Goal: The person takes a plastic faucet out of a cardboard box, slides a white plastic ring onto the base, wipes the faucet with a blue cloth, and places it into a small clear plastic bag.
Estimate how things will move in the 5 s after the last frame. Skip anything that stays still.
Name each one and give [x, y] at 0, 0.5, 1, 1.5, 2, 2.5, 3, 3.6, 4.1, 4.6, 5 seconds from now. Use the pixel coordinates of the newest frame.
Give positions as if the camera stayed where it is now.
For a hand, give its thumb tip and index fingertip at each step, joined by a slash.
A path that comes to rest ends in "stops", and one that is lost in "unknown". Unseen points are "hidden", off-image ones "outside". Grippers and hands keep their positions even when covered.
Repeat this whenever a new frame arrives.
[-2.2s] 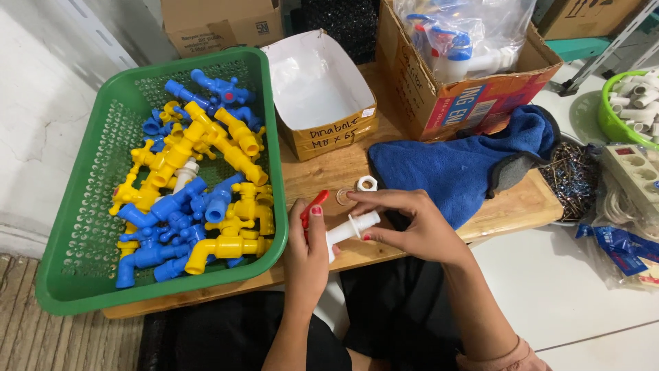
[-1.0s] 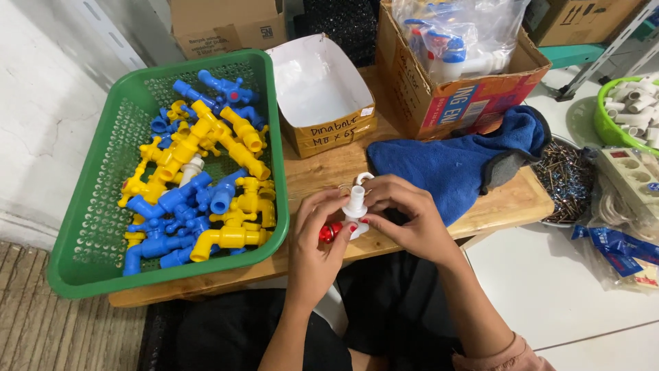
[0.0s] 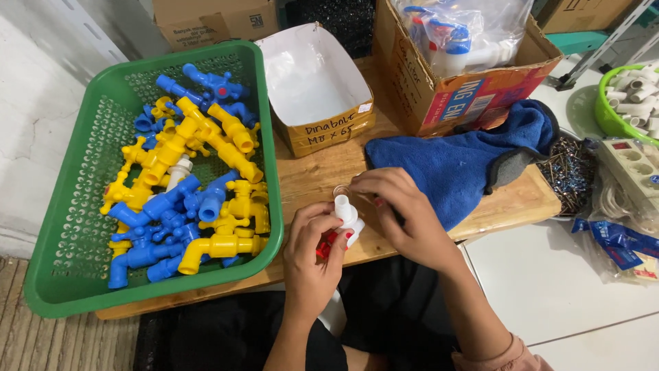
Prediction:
white faucet with red handle: [342, 225] [338, 225] [342, 226] [346, 232] [344, 233] [346, 236] [351, 239] [350, 240] [341, 238] [339, 236] [335, 236]
translucent washer ring: [342, 192] [353, 191] [366, 190] [352, 213] [350, 221] [353, 226] [359, 232] [355, 233] [346, 231] [345, 230] [339, 230]
left hand: [346, 229]/[342, 221] [344, 229]/[329, 209] [348, 233]/[332, 213] [353, 240]/[336, 216] [351, 238]/[335, 207] [352, 240]/[344, 218] [355, 242]/[345, 235] [362, 240]/[351, 230] [353, 244]/[342, 229] [346, 242]/[336, 233] [350, 240]/[334, 230]
right hand: [379, 201]/[353, 191] [356, 215]/[344, 210] [376, 200]/[372, 202] [374, 220]/[364, 220] [362, 232]/[342, 227] [368, 247]/[348, 238] [374, 252]/[351, 246] [366, 251]/[349, 242] [360, 242]/[358, 238] [358, 246]/[351, 242] [360, 243]/[345, 236]

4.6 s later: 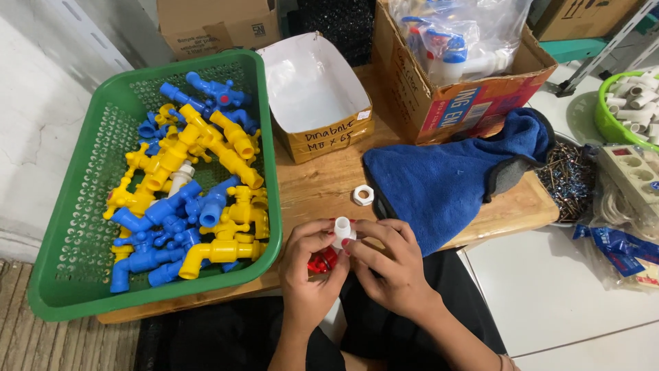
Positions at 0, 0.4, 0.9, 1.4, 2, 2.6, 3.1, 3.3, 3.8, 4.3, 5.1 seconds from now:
white faucet with red handle: [337, 241] [333, 241] [339, 253] [361, 286] [353, 210] [344, 214] [342, 219] [340, 216] stops
translucent washer ring: [343, 235] [337, 235] [342, 241] [364, 261] [375, 205] [362, 213] [362, 219] [357, 214] [359, 216] [361, 218] [358, 213]
left hand: [343, 247]/[333, 239] [347, 245]/[332, 236] [345, 254]/[329, 239] [363, 277]/[329, 237] [355, 213]/[349, 193] [340, 208]/[333, 197] [346, 212]/[335, 200] [337, 209]/[328, 197] [340, 209]/[330, 199] [341, 210]/[331, 203] [335, 209]/[328, 202]
right hand: [355, 251]/[349, 247] [357, 249]/[342, 241] [360, 257]/[351, 234] [376, 265]/[352, 249] [381, 216]/[382, 197] [365, 225]/[364, 203] [366, 218]/[360, 204] [369, 220]/[364, 203] [366, 222]/[359, 204] [363, 226]/[365, 212] [367, 221]/[366, 193]

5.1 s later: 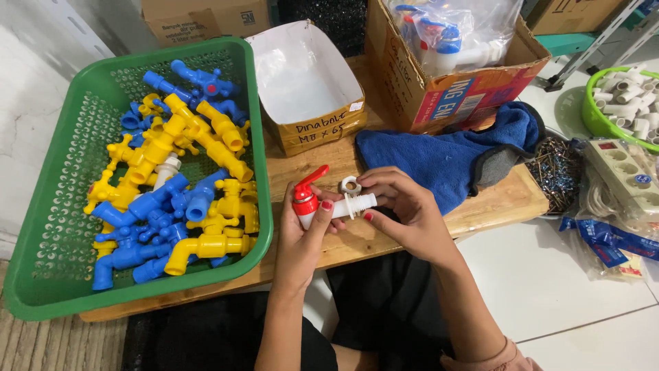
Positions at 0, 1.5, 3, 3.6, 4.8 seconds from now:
white faucet with red handle: [332, 208] [334, 209] [345, 213] [341, 222] [340, 212]
translucent washer ring: [351, 206] [349, 213] [357, 219] [357, 233] [359, 212]
left hand: [327, 202]/[320, 195] [348, 209]/[314, 168] [367, 230]/[341, 172] [356, 227]/[343, 174] [372, 225]/[326, 165]
right hand: [360, 214]/[359, 186] [362, 223]/[359, 204] [369, 218]/[369, 208] [366, 235]/[359, 224] [378, 198]/[367, 193]

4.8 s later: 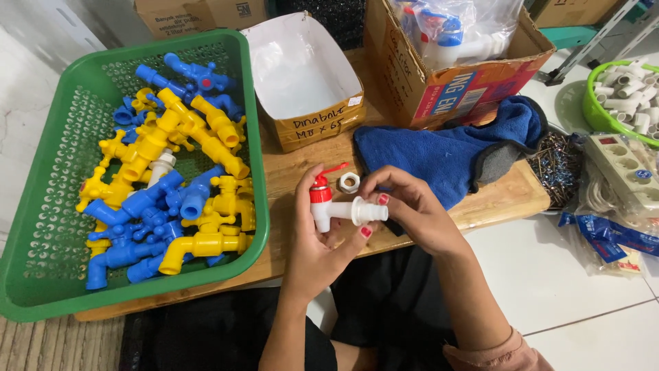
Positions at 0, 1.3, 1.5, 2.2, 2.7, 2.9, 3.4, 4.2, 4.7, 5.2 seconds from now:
white faucet with red handle: [340, 210] [334, 206] [334, 205] [337, 208] [330, 206] [331, 207] [335, 207] [326, 217] [337, 238] [353, 230]
translucent washer ring: [359, 210] [355, 203] [356, 202] [355, 207] [348, 203] [348, 205] [353, 205] [346, 218] [356, 249] [363, 247]
left hand: [373, 224]/[325, 162] [341, 209]/[308, 168] [344, 210]/[309, 168] [342, 214]/[323, 176] [335, 211]/[303, 172] [335, 213]/[310, 175] [339, 213]/[324, 175] [353, 219]/[302, 176] [362, 258]/[324, 192] [363, 258]/[345, 200]
right hand: [378, 197]/[367, 191] [356, 217]/[356, 191] [357, 217]/[357, 190] [357, 219]/[360, 192] [355, 213]/[352, 191] [357, 214]/[353, 194] [357, 217]/[355, 199] [353, 231]/[352, 212] [360, 255]/[357, 241] [370, 252]/[368, 240]

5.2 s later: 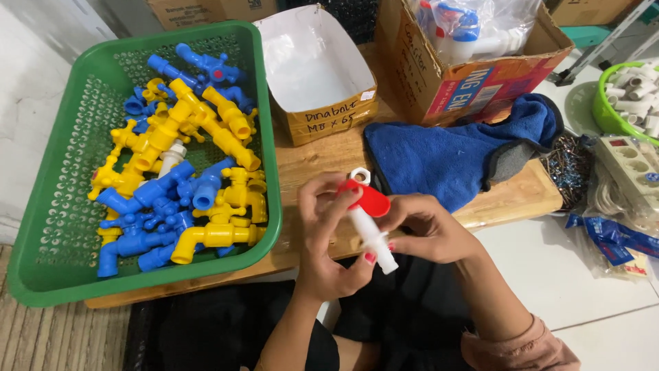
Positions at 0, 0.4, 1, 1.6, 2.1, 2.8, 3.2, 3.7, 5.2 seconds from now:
white faucet with red handle: [367, 225] [381, 206] [377, 214] [362, 208] [366, 210] [371, 210] stops
translucent washer ring: [376, 242] [383, 222] [384, 233] [369, 220] [370, 215] [374, 216] [376, 212] [375, 213] hidden
white plastic hex nut: [359, 177] [359, 177] [359, 177] [359, 177] [359, 177] [359, 177] [359, 177] [360, 181] [384, 208]
left hand: [378, 253]/[360, 195] [374, 229]/[374, 211] [383, 238]/[378, 234] [361, 208]/[359, 214] [362, 216]/[364, 198] [373, 218]/[372, 199] [384, 222]/[374, 198] stops
right hand: [382, 249]/[380, 236] [388, 230]/[392, 218] [382, 238]/[389, 232] [383, 230]/[369, 211] [381, 222]/[371, 200] [383, 214]/[377, 205] [402, 187]/[389, 173] [363, 199]/[351, 184] [378, 226]/[378, 198]

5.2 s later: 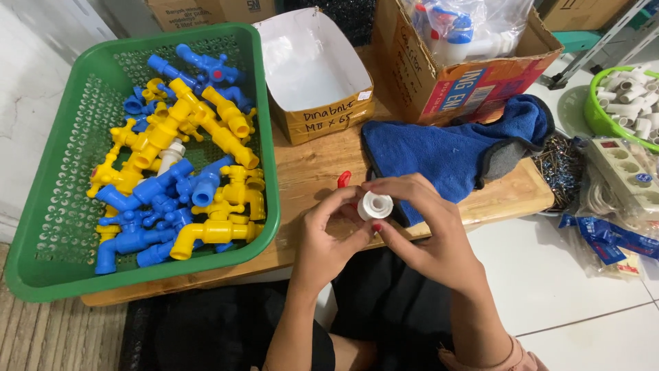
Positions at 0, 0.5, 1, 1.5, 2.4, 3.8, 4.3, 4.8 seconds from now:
right hand: [372, 221]/[371, 194] [398, 214]/[399, 155] [423, 221]/[411, 147] [387, 224]/[377, 168] [385, 226]/[371, 168] [383, 229]/[388, 196] [376, 236]/[388, 189] [382, 232]/[373, 178]

